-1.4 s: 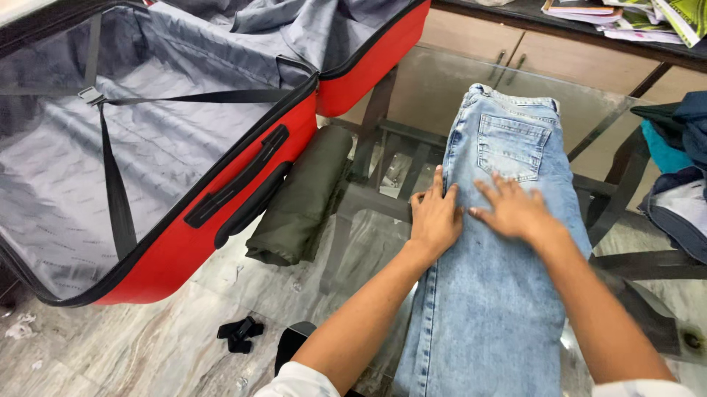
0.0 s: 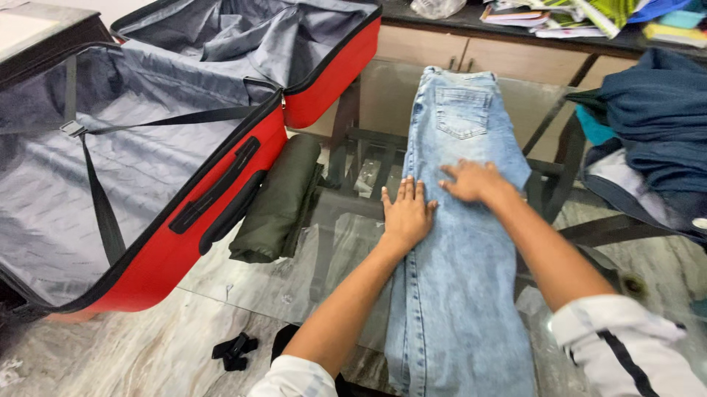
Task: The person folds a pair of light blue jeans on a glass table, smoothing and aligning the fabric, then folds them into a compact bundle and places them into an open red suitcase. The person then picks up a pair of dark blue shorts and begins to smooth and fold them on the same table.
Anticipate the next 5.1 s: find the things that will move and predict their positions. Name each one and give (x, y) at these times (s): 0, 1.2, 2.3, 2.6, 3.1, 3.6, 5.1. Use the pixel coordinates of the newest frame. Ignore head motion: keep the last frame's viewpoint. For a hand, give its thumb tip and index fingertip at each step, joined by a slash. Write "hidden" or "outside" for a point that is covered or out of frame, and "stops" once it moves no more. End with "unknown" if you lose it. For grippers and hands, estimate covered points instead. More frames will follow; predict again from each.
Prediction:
left hand: (434, 202)/(418, 181) (425, 272)/(417, 248) (426, 310)/(404, 260) (432, 308)/(411, 260) (426, 290)/(420, 263) (415, 304)/(402, 260) (437, 259)/(411, 216)
right hand: (443, 186)/(447, 164) (446, 216)/(458, 200) (503, 327)/(540, 280) (500, 344)/(506, 302) (489, 356)/(485, 314) (493, 378)/(493, 303) (436, 233)/(439, 206)

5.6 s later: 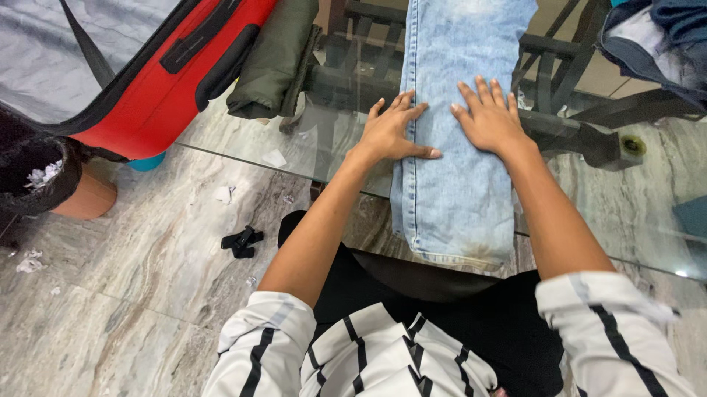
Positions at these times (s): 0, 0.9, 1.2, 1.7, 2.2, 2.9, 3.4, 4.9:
left hand: (437, 162)/(423, 104) (429, 177)/(408, 135) (417, 157)/(401, 117) (428, 191)/(388, 122) (412, 197)/(391, 198) (417, 212)/(412, 198) (404, 207)/(402, 170) (413, 176)/(421, 142)
right hand: (454, 107)/(462, 82) (493, 204)/(507, 163) (495, 213)/(494, 175) (473, 240)/(473, 211) (469, 226)/(496, 227) (459, 231)/(467, 214) (496, 243)/(490, 206) (482, 174)/(503, 151)

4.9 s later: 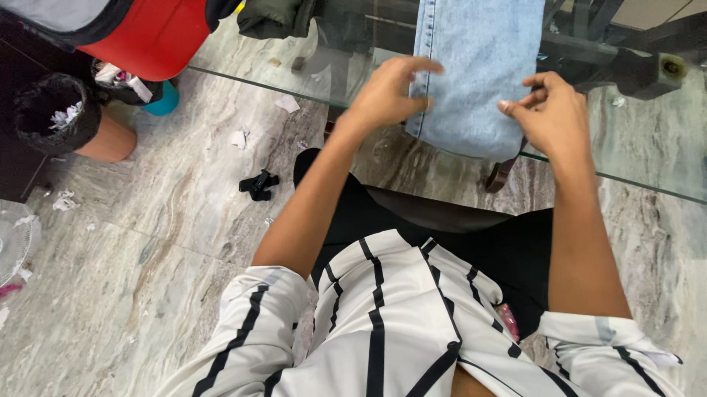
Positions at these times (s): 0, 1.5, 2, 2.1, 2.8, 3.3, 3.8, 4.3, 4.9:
light blue jeans: (479, 55) (475, 60) (468, 105) (474, 77) (469, 65) (484, 63) (476, 80) (485, 93) (492, 58)
left hand: (429, 113)/(439, 74) (455, 82)/(442, 48) (445, 58)/(450, 22) (446, 54)/(444, 19) (437, 20)/outside (435, 62)/(457, 58) (399, 135)/(459, 107) (436, 175)/(457, 156) (470, 150)/(462, 99)
right hand: (503, 111)/(529, 86) (464, 100)/(495, 66) (459, 68)/(470, 34) (452, 58)/(463, 21) (466, 23)/outside (543, 91)/(521, 62) (524, 170)/(499, 148) (522, 178)/(536, 160) (563, 133)/(590, 119)

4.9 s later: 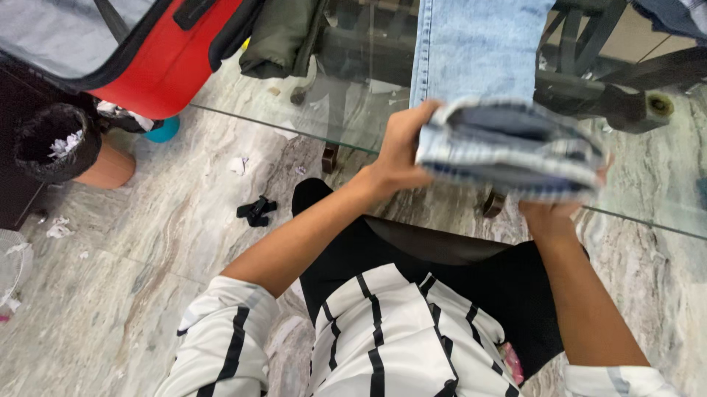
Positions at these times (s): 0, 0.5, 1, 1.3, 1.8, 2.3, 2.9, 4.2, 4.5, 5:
light blue jeans: (484, 83) (480, 82) (467, 104) (462, 105) (467, 53) (474, 30) (473, 40) (473, 83) stops
left hand: (468, 165)/(458, 119) (465, 119)/(461, 92) (443, 145)/(440, 110) (454, 83)/(433, 51) (452, 86)/(433, 54) (473, 84)/(471, 49) (469, 113)/(467, 89) (451, 118)/(434, 94) (437, 120)/(450, 110) (433, 165)/(447, 128)
right hand: (554, 150)/(578, 137) (555, 106)/(577, 95) (497, 134)/(502, 117) (475, 81)/(479, 64) (454, 77)/(458, 49) (459, 56)/(462, 24) (494, 70)/(498, 66) (492, 113)/(497, 103) (472, 124)/(478, 116) (457, 158)/(462, 125)

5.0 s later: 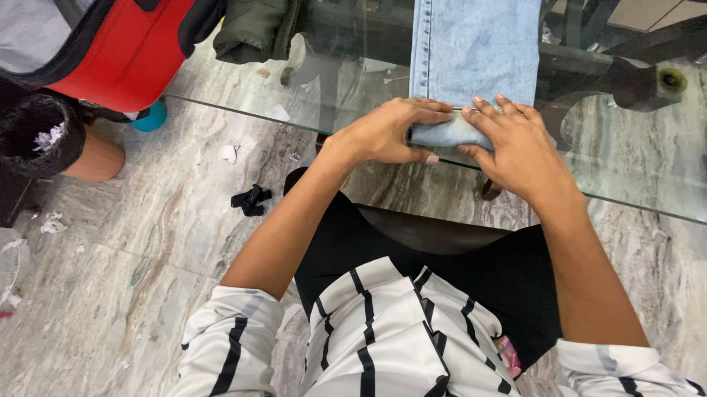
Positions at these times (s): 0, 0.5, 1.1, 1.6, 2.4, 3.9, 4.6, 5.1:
light blue jeans: (475, 64) (482, 49) (488, 26) (484, 23) (478, 42) (481, 38) (484, 36) (494, 17)
left hand: (436, 156)/(451, 116) (445, 104)/(447, 90) (468, 98)/(475, 89) (441, 98)/(451, 91) (459, 83)/(458, 53) (448, 79)/(456, 53) (448, 133)/(450, 96) (444, 54)/(420, 36)
right hand: (462, 147)/(468, 111) (480, 99)/(496, 92) (484, 94)/(488, 92) (512, 106)/(515, 94) (489, 89)/(508, 66) (479, 77)/(500, 61) (514, 120)/(498, 100) (500, 56)/(516, 53)

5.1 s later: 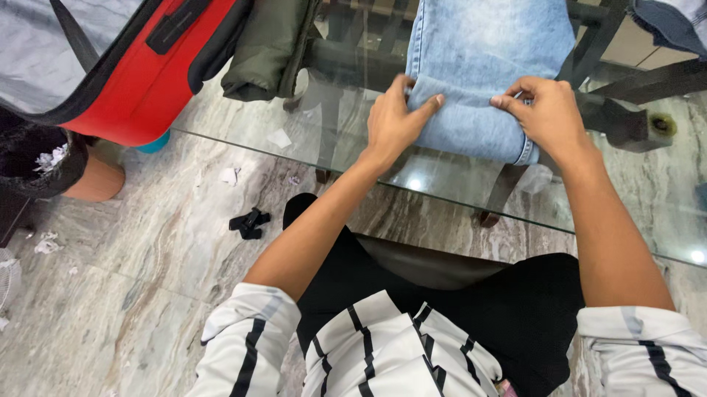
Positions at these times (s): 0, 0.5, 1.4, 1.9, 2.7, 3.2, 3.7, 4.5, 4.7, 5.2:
light blue jeans: (486, 68) (480, 81) (489, 78) (484, 88) (482, 95) (484, 95) (484, 94) (487, 73) (475, 72) (482, 69)
left hand: (440, 101)/(417, 84) (458, 123)/(461, 102) (460, 116)/(455, 79) (467, 120)/(460, 76) (457, 117)/(460, 81) (463, 131)/(466, 126) (438, 93)/(456, 116) (447, 106)/(446, 98) (436, 113)/(424, 112) (457, 98)/(454, 75)
right hand: (494, 103)/(508, 99) (490, 109)/(496, 103) (537, 97)/(567, 80) (491, 123)/(490, 104) (502, 140)/(513, 141) (484, 179)/(477, 129) (493, 146)/(494, 135) (507, 98)/(513, 87) (525, 99)/(539, 100) (480, 99)/(493, 74)

